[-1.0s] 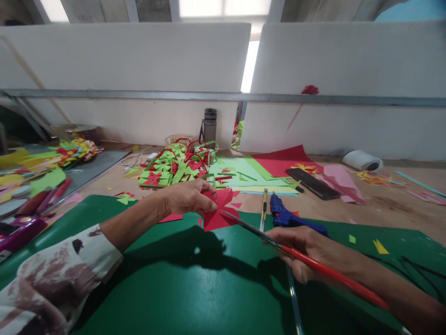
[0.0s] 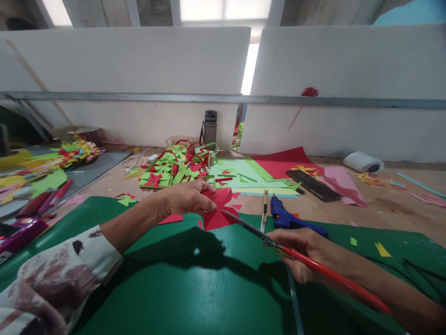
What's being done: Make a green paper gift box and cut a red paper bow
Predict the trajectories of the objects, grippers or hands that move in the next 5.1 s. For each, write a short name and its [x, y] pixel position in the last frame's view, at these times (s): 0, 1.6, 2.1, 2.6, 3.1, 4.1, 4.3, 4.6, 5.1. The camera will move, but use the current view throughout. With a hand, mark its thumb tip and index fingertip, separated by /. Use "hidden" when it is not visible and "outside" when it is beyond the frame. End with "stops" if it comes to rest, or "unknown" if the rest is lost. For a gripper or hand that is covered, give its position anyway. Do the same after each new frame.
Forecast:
red paper bow cutout: [220, 208] [219, 209] [219, 208] [219, 207] [216, 179] stops
red and yellow handled scissors: [287, 250] [286, 251] [286, 251] [287, 250] [288, 229] [269, 238] stops
left hand: [219, 212]/[216, 198] [219, 211]/[214, 195] [219, 212]/[215, 195] [220, 210]/[215, 201] [218, 185]/[207, 184] [217, 183]/[215, 181] [218, 184]/[215, 182] stops
right hand: [283, 275]/[266, 260] [281, 275]/[264, 258] [279, 278]/[272, 264] [287, 274]/[268, 254] [282, 244]/[268, 227] [266, 248]/[249, 234] [264, 249]/[248, 233] [266, 252]/[248, 233] [259, 250]/[249, 237]

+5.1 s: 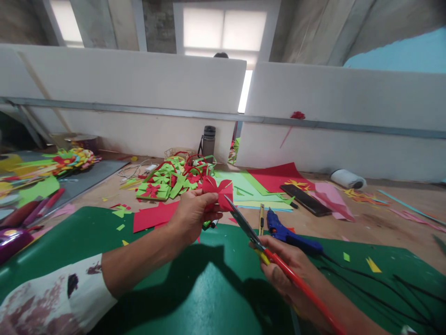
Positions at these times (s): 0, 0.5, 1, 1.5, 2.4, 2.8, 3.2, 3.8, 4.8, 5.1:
left hand: [220, 197]/[218, 195] [222, 198]/[217, 196] [221, 197]/[218, 198] [221, 196]/[219, 197] [221, 196]/[221, 196] [224, 197]/[224, 199] [225, 197]/[223, 199] [226, 200]/[225, 202] stops
right hand: [259, 264]/[247, 251] [261, 265]/[246, 254] [262, 264]/[249, 256] [262, 261]/[250, 254] [266, 259]/[253, 258] [266, 259]/[257, 263] stops

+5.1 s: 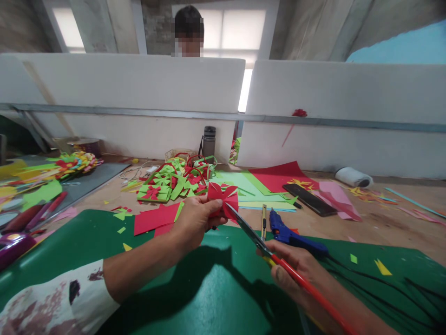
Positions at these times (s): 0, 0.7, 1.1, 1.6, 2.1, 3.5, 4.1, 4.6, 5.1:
red paper bow cutout: [223, 199] [224, 200] [222, 202] [217, 192] [222, 200] [225, 208] stops
red and yellow handled scissors: [273, 257] [274, 259] [274, 259] [283, 259] [288, 263] [287, 267] stops
left hand: [224, 202]/[225, 205] [224, 203]/[225, 207] [225, 202]/[224, 207] [221, 194]/[218, 197] [225, 204]/[215, 203] [226, 211]/[220, 204] [224, 212]/[222, 207] [224, 212]/[221, 206] [229, 214]/[226, 210]
right hand: [266, 264]/[258, 265] [265, 264]/[260, 267] [263, 266]/[259, 265] [287, 278]/[260, 256] [278, 270]/[264, 265] [273, 278]/[263, 271] [275, 282]/[262, 268] [275, 283]/[262, 268] [276, 288]/[266, 275]

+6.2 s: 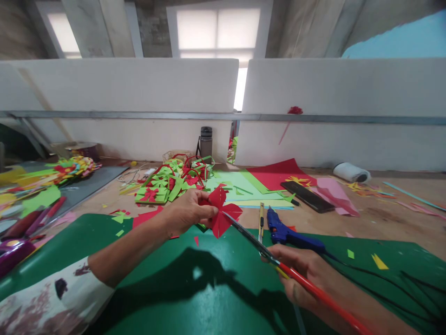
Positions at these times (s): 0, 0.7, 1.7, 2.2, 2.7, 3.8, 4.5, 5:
red paper bow cutout: [221, 210] [221, 211] [217, 205] [212, 201] [215, 206] [218, 208] [221, 209] [222, 209]
left hand: [222, 214]/[220, 210] [224, 214]/[220, 209] [220, 209]/[215, 206] [212, 206]/[210, 204] [214, 211]/[215, 210] [219, 213]/[221, 210] [222, 211]/[220, 209] [224, 213]/[222, 212]
right hand: [270, 283]/[262, 274] [270, 289]/[262, 274] [272, 290]/[258, 269] [274, 287]/[257, 263] [273, 289]/[255, 265] [270, 293]/[260, 275] [269, 285]/[258, 271] [271, 289]/[263, 278]

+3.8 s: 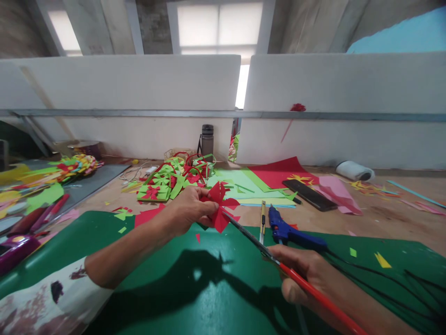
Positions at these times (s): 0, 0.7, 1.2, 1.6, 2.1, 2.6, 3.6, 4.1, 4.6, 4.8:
red paper bow cutout: [220, 206] [223, 206] [224, 207] [220, 200] [229, 212] [234, 231] [239, 256] [216, 221] [210, 208] [211, 210]
red and yellow handled scissors: [280, 266] [279, 263] [280, 264] [280, 262] [279, 228] [268, 234] [261, 239] [278, 217] [269, 245] [268, 250]
left hand: [221, 211]/[222, 207] [224, 209]/[222, 207] [226, 210]/[224, 210] [222, 202]/[220, 203] [233, 218]/[228, 221] [238, 235]/[234, 236] [245, 259]/[235, 259] [225, 219]/[221, 221] [215, 206]/[214, 200] [218, 208]/[216, 206]
right hand: [272, 290]/[262, 272] [271, 283]/[259, 268] [273, 286]/[265, 275] [269, 284]/[261, 268] [261, 229]/[259, 209] [249, 248]/[255, 218] [255, 258]/[242, 225] [262, 229]/[260, 208] [275, 261]/[248, 242] [270, 265]/[246, 244]

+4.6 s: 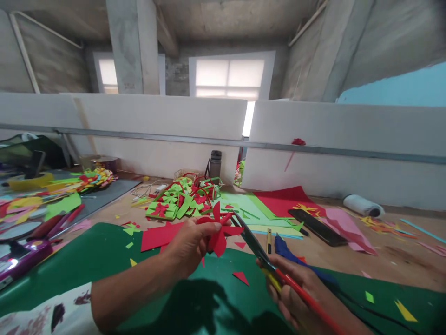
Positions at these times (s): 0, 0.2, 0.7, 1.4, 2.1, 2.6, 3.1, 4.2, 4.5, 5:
red paper bow cutout: [219, 228] [219, 230] [221, 231] [222, 232] [249, 258] [248, 257] [245, 249] [236, 289] [238, 289] [238, 283]
red and yellow handled scissors: [274, 270] [273, 275] [273, 279] [274, 279] [292, 251] [301, 234] [291, 236] [297, 245] stops
left hand: [224, 225]/[223, 220] [226, 227]/[224, 227] [227, 230]/[222, 231] [225, 230]/[222, 227] [252, 252]/[253, 262] [246, 249]/[253, 265] [244, 246]/[251, 262] [219, 262]/[221, 258] [220, 298]/[226, 293] [224, 295]/[227, 307]
right hand: [279, 283]/[253, 268] [275, 287]/[251, 270] [271, 288]/[251, 276] [263, 291]/[254, 279] [284, 260]/[279, 239] [295, 240]/[294, 231] [292, 238]/[291, 230] [241, 282]/[232, 254] [255, 272]/[245, 258] [259, 269]/[250, 258]

